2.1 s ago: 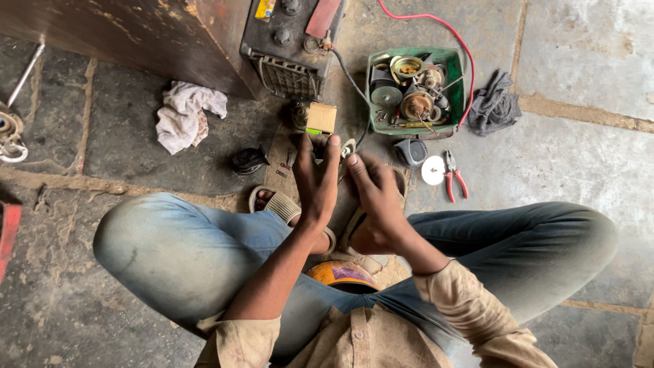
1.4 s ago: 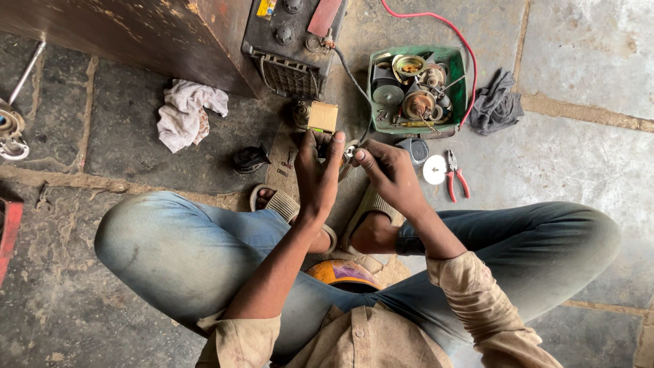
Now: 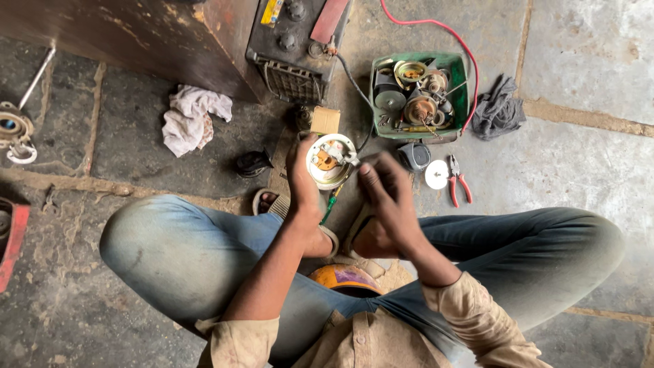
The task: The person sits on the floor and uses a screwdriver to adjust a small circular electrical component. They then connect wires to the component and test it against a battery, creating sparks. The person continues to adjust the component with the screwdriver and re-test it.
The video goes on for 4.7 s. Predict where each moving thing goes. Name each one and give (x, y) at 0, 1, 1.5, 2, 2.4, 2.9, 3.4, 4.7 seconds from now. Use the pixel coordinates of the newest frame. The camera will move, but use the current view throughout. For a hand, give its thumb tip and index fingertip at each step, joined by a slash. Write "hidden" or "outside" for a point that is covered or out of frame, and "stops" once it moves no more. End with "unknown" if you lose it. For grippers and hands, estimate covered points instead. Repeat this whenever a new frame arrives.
round metal horn component: (331, 162) (343, 172) (338, 171) (333, 164) (339, 170) (338, 172) (344, 171) (334, 160)
small metal spanner: (357, 162) (372, 158) (352, 165) (348, 162) (370, 163) (368, 164) (349, 178) (346, 170)
left hand: (308, 138)/(318, 136) (327, 146)/(336, 145) (327, 149)/(332, 152) (315, 144)/(322, 143) (327, 145)/(330, 148) (329, 145)/(334, 152) (329, 154)/(330, 156) (316, 146)/(319, 148)
right hand: (360, 167)/(360, 176) (374, 170)/(358, 158) (372, 196)/(351, 163) (360, 179)/(349, 159) (382, 179)/(355, 160) (383, 181)/(352, 161) (351, 187)/(355, 165) (349, 181)/(349, 156)

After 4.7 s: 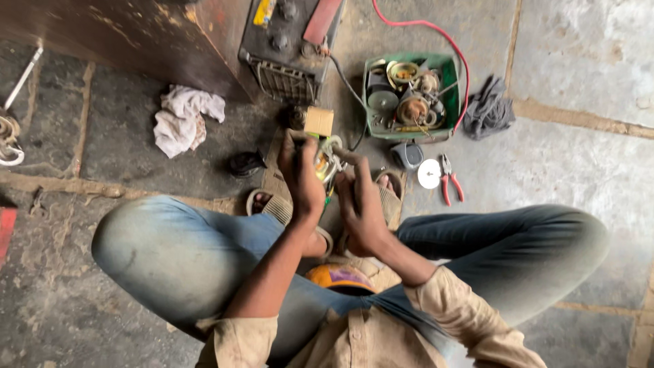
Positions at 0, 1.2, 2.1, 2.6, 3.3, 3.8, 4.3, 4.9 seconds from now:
round metal horn component: (326, 159) (324, 164) (328, 167) (332, 172) (331, 170) (334, 168) (338, 167) (340, 171)
small metal spanner: (338, 169) (337, 162) (333, 172) (351, 164) (339, 175) (351, 172) (350, 164) (355, 159)
left hand: (308, 145)/(311, 147) (305, 143)/(309, 148) (310, 145)/(311, 152) (318, 148)/(319, 155) (317, 149)/(319, 159) (317, 149)/(320, 154) (323, 147)/(325, 153) (328, 147)/(329, 155)
right hand: (341, 180)/(341, 155) (342, 173)/(338, 154) (335, 188)/(336, 161) (360, 182)/(341, 158) (344, 192)/(342, 159) (357, 181)/(349, 157) (361, 183)/(351, 158) (373, 174)/(354, 153)

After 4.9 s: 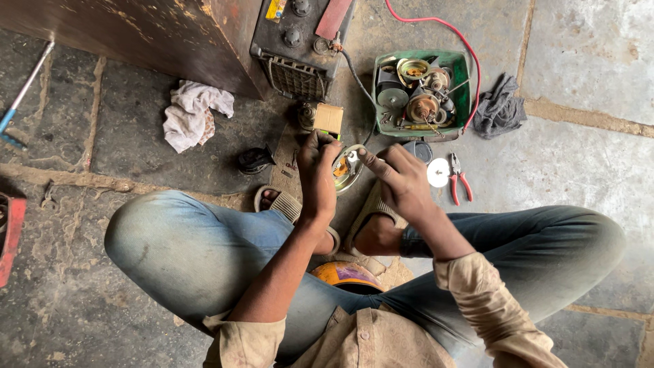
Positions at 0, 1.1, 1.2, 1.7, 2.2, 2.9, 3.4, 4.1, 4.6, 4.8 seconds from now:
round metal horn component: (345, 168) (352, 164) (351, 164) (356, 173) (355, 172) (357, 167) (353, 162) (352, 169) (336, 163) (319, 159)
small metal spanner: (361, 155) (347, 170) (346, 166) (353, 155) (356, 159) (345, 171) (352, 167) (364, 155) (360, 158) (400, 155)
left hand: (333, 143)/(334, 151) (334, 145)/(337, 149) (334, 145)/(337, 147) (345, 144)/(346, 154) (344, 148)/(342, 161) (344, 150)/(342, 161) (337, 144)/(339, 148) (339, 147)/(340, 154) (315, 142)/(324, 142) (295, 140)/(317, 133)
right hand: (379, 171)/(359, 149) (362, 185)/(363, 160) (374, 180)/(372, 157) (385, 176)/(371, 154) (375, 173)/(367, 160) (363, 184)/(364, 169) (370, 189)/(372, 157) (378, 178)/(366, 158) (365, 179)/(365, 167) (403, 166)/(406, 158)

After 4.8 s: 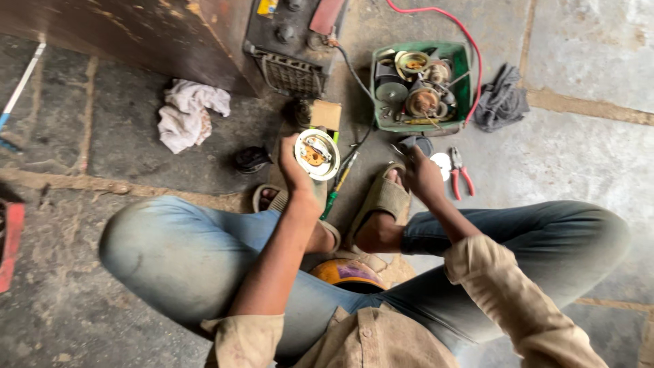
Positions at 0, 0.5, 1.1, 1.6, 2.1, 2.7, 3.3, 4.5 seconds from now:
round metal horn component: (317, 154) (343, 163) (333, 167) (360, 168) (355, 177) (351, 178) (341, 183) (339, 188)
small metal spanner: (399, 151) (400, 177) stops
red wire: (465, 31) (473, 41) (466, 76) (434, 76) (497, 89) (491, 96) (475, 108) (477, 112)
black wire: (363, 88) (363, 88) (363, 88) (363, 88) (437, 79) (472, 90) (448, 98) (436, 101)
left hand: (292, 136)/(315, 128) (331, 146)/(345, 137) (346, 150)/(340, 144) (377, 161)/(371, 145) (358, 162)/(360, 156) (355, 154)/(352, 158) (352, 162)/(333, 157) (350, 162)/(342, 166)
right hand: (403, 160)/(406, 151) (464, 97)/(495, 96) (419, 126)/(415, 134) (356, 145)/(345, 139) (393, 131)/(383, 130) (363, 157)/(359, 149) (430, 147)/(406, 158) (370, 167)/(367, 169)

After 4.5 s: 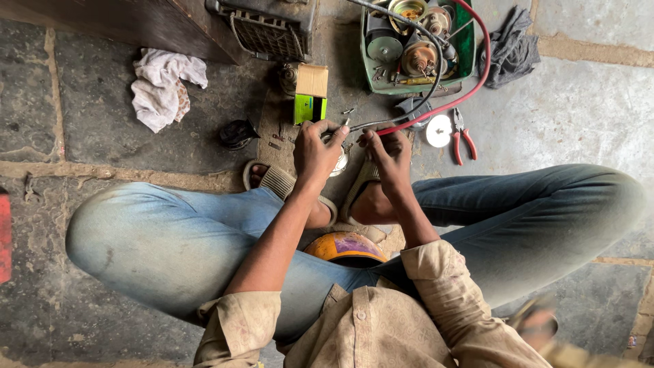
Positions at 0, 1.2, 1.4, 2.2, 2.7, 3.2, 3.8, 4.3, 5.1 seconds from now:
round metal horn component: (336, 158) (337, 157) (335, 162) (344, 139) (347, 124) (293, 101) (304, 110) (323, 124) (324, 133)
red wire: (485, 66) (487, 59) outside stops
black wire: (438, 56) (430, 56) (391, 60) (375, 30) stops
reddish rectangular sandpaper strip: outside outside outside outside outside outside outside (343, 139) (374, 105)
small worn sandpaper scrap: hidden hidden hidden (483, 93) (456, 62) (383, 111) (364, 118) stops
left hand: (347, 130)/(338, 135) (346, 131)/(333, 135) (347, 133)/(333, 139) (343, 132)/(342, 122) (330, 103)/(349, 82) (255, 83)/(272, 39) (279, 87)/(309, 57) (313, 100)/(330, 87) (330, 112)/(341, 95)
right hand: (367, 135)/(365, 138) (380, 125)/(376, 127) (424, 115)/(427, 123) (482, 93)/(494, 102) (471, 56)/(449, 70) (394, 98)/(405, 77) outside (362, 151)/(353, 147) (386, 137)/(372, 125)

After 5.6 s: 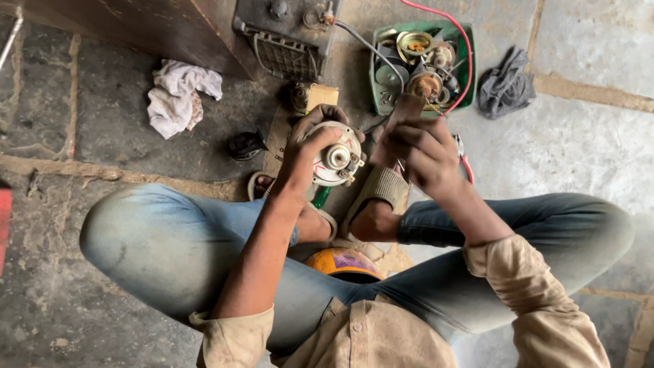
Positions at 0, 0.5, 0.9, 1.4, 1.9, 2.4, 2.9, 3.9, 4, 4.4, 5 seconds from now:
round metal horn component: (334, 154) (333, 155) (332, 155) (330, 149) (335, 148) (327, 142) (330, 142) (345, 152) (342, 151) (332, 141) (335, 140)
reddish rectangular sandpaper strip: (398, 130) (385, 147) (376, 151) (379, 146) (370, 162) (403, 134) (384, 146) (386, 151) (385, 151) (389, 144) (371, 145)
left hand: (337, 132)/(342, 124) (337, 132)/(344, 127) (338, 132)/(344, 128) (333, 126)/(336, 120) (336, 126)/(336, 116) (324, 121)/(324, 108) (329, 123)/(327, 109) (343, 131)/(343, 119) (342, 131)/(343, 120) (329, 121)/(330, 109) (336, 119)/(333, 110)
right hand: (389, 161)/(381, 140) (383, 171)/(375, 159) (376, 181)/(365, 163) (368, 183)/(361, 172) (359, 176)/(359, 172) (388, 140)/(383, 129) (395, 159)/(381, 135) (375, 163)/(383, 151) (374, 159)/(380, 148) (385, 155)/(386, 144) (370, 185)/(370, 171)

